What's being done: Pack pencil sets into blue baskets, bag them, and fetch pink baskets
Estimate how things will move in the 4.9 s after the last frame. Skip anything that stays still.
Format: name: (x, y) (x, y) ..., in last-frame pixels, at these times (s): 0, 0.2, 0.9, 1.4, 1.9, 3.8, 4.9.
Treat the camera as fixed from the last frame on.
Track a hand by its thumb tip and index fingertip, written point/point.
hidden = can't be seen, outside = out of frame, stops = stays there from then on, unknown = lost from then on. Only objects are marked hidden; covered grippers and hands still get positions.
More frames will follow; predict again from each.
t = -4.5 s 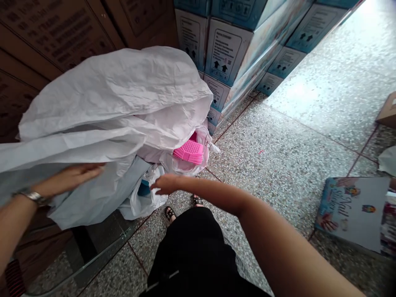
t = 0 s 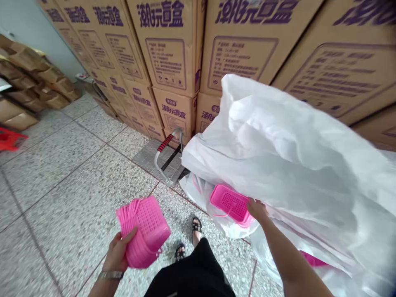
stack of pink baskets with handles: (144, 230) (154, 216) (162, 193) (128, 195) (117, 193) hidden (167, 169)
smaller stack of pink baskets: (231, 205) (222, 208) (193, 214) stops
left hand: (138, 230)/(134, 228) (148, 213)/(146, 211) (158, 186)/(157, 183) (119, 195)/(121, 186) (108, 204)/(111, 189) unknown
right hand: (249, 204)/(247, 199) (242, 208)/(241, 203) (168, 214)/(172, 188) (140, 216)/(140, 199) (125, 212)/(131, 191) unknown

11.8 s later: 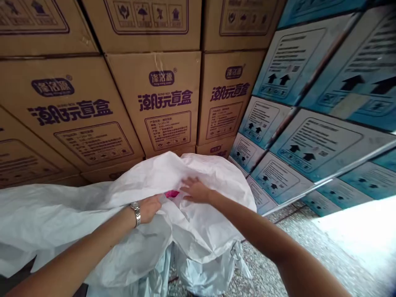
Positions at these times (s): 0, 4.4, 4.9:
large white sack: (176, 206) (184, 235) (184, 235)

